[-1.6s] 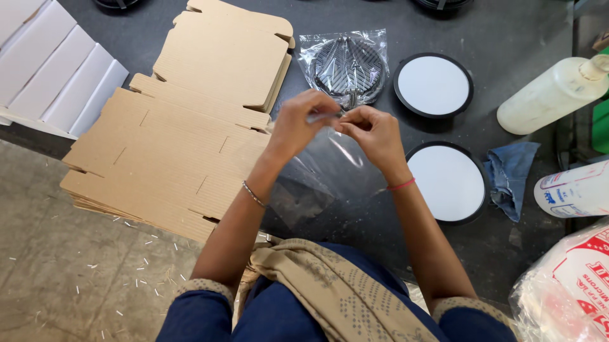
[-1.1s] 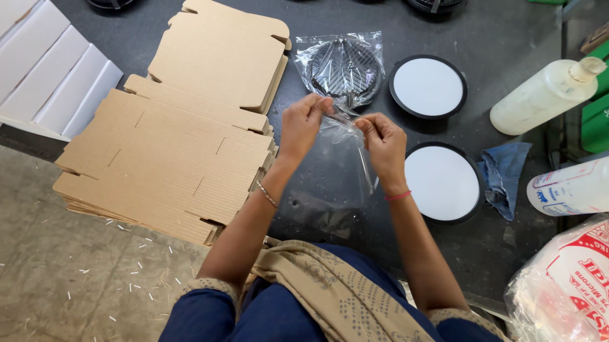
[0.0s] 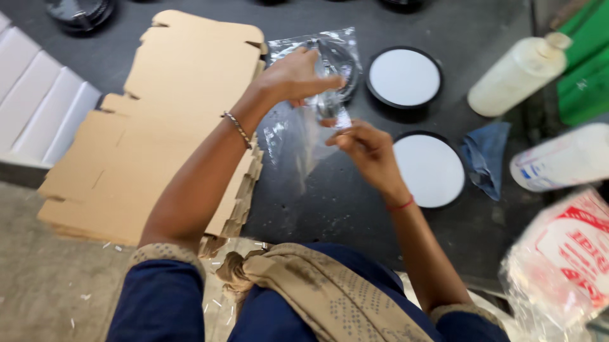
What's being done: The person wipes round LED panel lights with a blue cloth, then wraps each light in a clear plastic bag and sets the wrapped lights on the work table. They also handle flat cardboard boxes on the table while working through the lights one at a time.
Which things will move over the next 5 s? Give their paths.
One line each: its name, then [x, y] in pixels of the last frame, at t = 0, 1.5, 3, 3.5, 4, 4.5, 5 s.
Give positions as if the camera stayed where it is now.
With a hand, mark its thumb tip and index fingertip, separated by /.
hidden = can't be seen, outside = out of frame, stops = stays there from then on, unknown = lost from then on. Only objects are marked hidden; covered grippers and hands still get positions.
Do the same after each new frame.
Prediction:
clear plastic bag: [300, 133] [298, 114] [293, 109] [302, 131] [311, 135] [334, 141] [313, 152]
round black-rimmed LED panel light: [403, 77] [420, 47] [438, 42] [395, 158] [357, 186] [360, 166] [330, 161]
left hand: [324, 81]/[322, 57] [329, 115]/[335, 107] [320, 107]/[334, 88] [340, 134]/[370, 101] [370, 170]/[394, 144] [312, 169]/[309, 162] [330, 194]/[326, 183]
right hand: [339, 140]/[333, 141] [448, 27]/[447, 17] [441, 32]/[462, 19] [414, 151]/[431, 115] [375, 175]/[388, 136] [386, 158]/[396, 138] [348, 162]/[373, 141]

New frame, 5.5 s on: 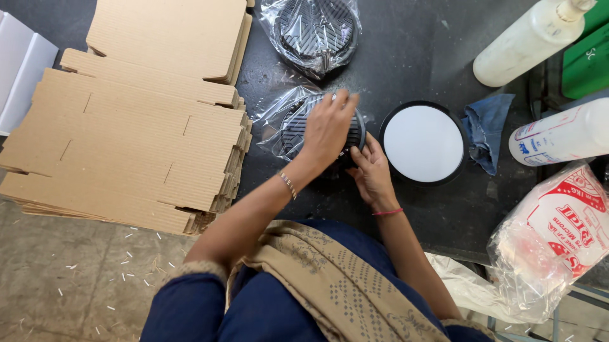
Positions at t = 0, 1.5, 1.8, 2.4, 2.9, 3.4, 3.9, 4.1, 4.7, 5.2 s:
clear plastic bag: [300, 125] [320, 120] [312, 167] [317, 163] [318, 164] [322, 166] [316, 167] [316, 169] [323, 175] [324, 177]
round black-rimmed LED panel light: [322, 133] [315, 134] [313, 185] [317, 183] [317, 183] [322, 186] [318, 187] [319, 186] stops
left hand: [346, 118]/[353, 98] [290, 113]/[298, 117] [284, 129]/[291, 139] [291, 126]/[298, 133] [292, 125]/[297, 134] [298, 125]/[303, 133] [273, 97]/[295, 110] [314, 133]/[324, 128] [344, 143]/[348, 142] [346, 132]/[350, 124]
right hand: [352, 149]/[357, 130] [392, 154]/[418, 147] [379, 174]/[416, 178] [375, 157]/[391, 156] [371, 163]/[390, 170] [362, 151]/[348, 142] [348, 141]/[333, 144] [348, 140]/[333, 145] [357, 145]/[347, 145] [354, 144]/[336, 143]

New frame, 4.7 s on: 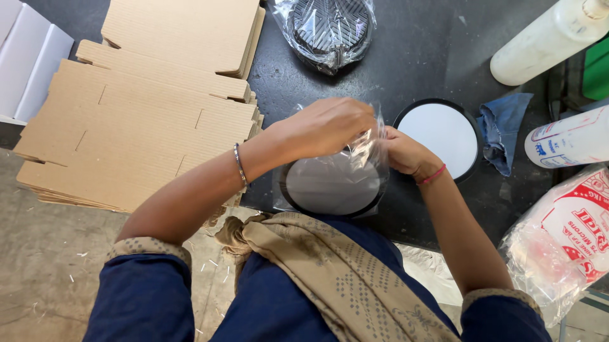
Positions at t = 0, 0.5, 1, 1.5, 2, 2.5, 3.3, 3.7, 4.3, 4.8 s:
clear plastic bag: [333, 171] [334, 173] [335, 167] [332, 165] [330, 168] [335, 152] [334, 155] [339, 163] [332, 164] [332, 178]
round black-rimmed LED panel light: [333, 182] [333, 182] [333, 180] [329, 179] [328, 179] [336, 169] [337, 180] [339, 181] [331, 180] [331, 185]
left hand: [356, 139]/[360, 138] [358, 128]/[362, 119] [350, 129]/[353, 130] [350, 134]/[362, 134] [350, 149]/[356, 139] [330, 140]/[332, 119] [323, 95]/[330, 84] [323, 145]/[321, 124] [323, 126]/[322, 123] [322, 139]/[319, 129]
right hand: [367, 141]/[357, 141] [365, 140]/[346, 139] [357, 142]/[347, 143] [360, 144]/[351, 144] [358, 149]/[347, 144] [366, 150]/[355, 151] [357, 146]/[341, 140] [361, 131]/[342, 137] [353, 145]/[338, 138] [340, 150]/[338, 149]

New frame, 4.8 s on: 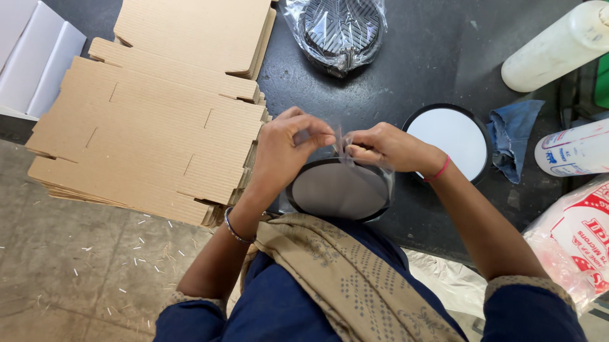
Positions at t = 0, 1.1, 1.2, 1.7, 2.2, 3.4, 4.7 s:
clear plastic bag: [340, 181] [346, 183] [347, 184] [355, 187] [400, 97] [453, 52] [453, 52]
round black-rimmed LED panel light: [339, 188] [341, 188] [342, 188] [345, 188] [401, 94] [456, 53] [456, 53]
left hand: [330, 142]/[328, 132] [348, 146]/[353, 137] [342, 149]/[349, 147] [350, 170]/[349, 153] [311, 146]/[295, 106] [482, 292]/[523, 285] [326, 160]/[303, 115]
right hand: [348, 153]/[345, 152] [349, 151]/[344, 145] [350, 150]/[347, 145] [358, 154]/[340, 147] [443, 81]/[443, 75] [520, 304]/[539, 303] [411, 136]/[425, 116]

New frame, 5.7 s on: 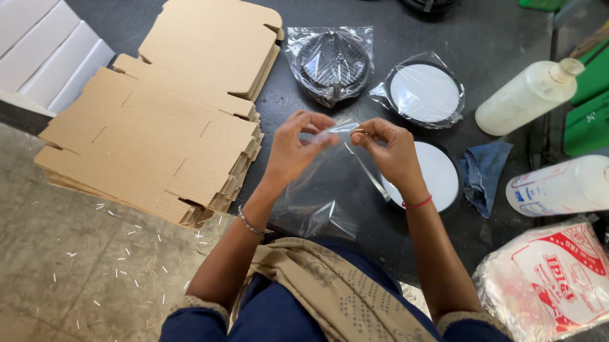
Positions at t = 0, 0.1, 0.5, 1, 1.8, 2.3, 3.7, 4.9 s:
round black-rimmed LED panel light: [422, 178] [422, 178] [422, 178] [422, 178] [422, 178] [413, 177] [382, 189] [378, 163]
clear plastic bag: [328, 181] [326, 182] [334, 191] [345, 186] [340, 170] [318, 126] [375, 142] [365, 162]
left hand: [333, 138]/[326, 121] [321, 120]/[320, 121] [309, 116]/[319, 126] [299, 105]/[298, 145] [356, 116]/[364, 115] [341, 106]/[357, 99] [369, 171]/[382, 158] [365, 215]/[358, 210]
right hand: [355, 136]/[356, 131] [355, 132]/[356, 131] [356, 134]/[352, 136] [424, 142]/[416, 158] [379, 165]/[377, 148] [445, 162]/[458, 154] [411, 187]/[416, 172] [411, 176]/[421, 175]

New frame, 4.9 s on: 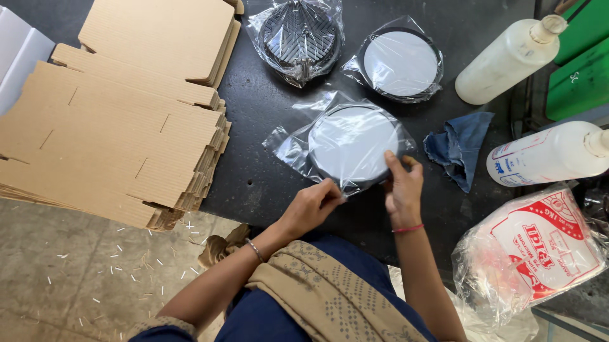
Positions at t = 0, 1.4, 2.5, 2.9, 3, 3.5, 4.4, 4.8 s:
round black-rimmed LED panel light: [355, 144] [330, 146] [311, 144] [311, 174] [310, 180] [307, 193] [305, 199] [305, 205]
clear plastic bag: [341, 144] [327, 143] [327, 139] [316, 154] [313, 161] [304, 179] [310, 191] [309, 197]
left hand: [341, 201]/[334, 197] [388, 181]/[398, 161] [351, 101]/[347, 92] [284, 100]/[274, 92] [257, 96]/[246, 84] [301, 166]/[306, 153] [304, 160]/[300, 150] [310, 155]/[299, 148]
right hand: [389, 156]/[401, 153] [371, 164]/[362, 154] [345, 197]/[348, 174] [334, 159]/[335, 141] [332, 164]/[330, 145] [355, 134]/[340, 136] [323, 168]/[314, 156] [314, 168]/[308, 158]

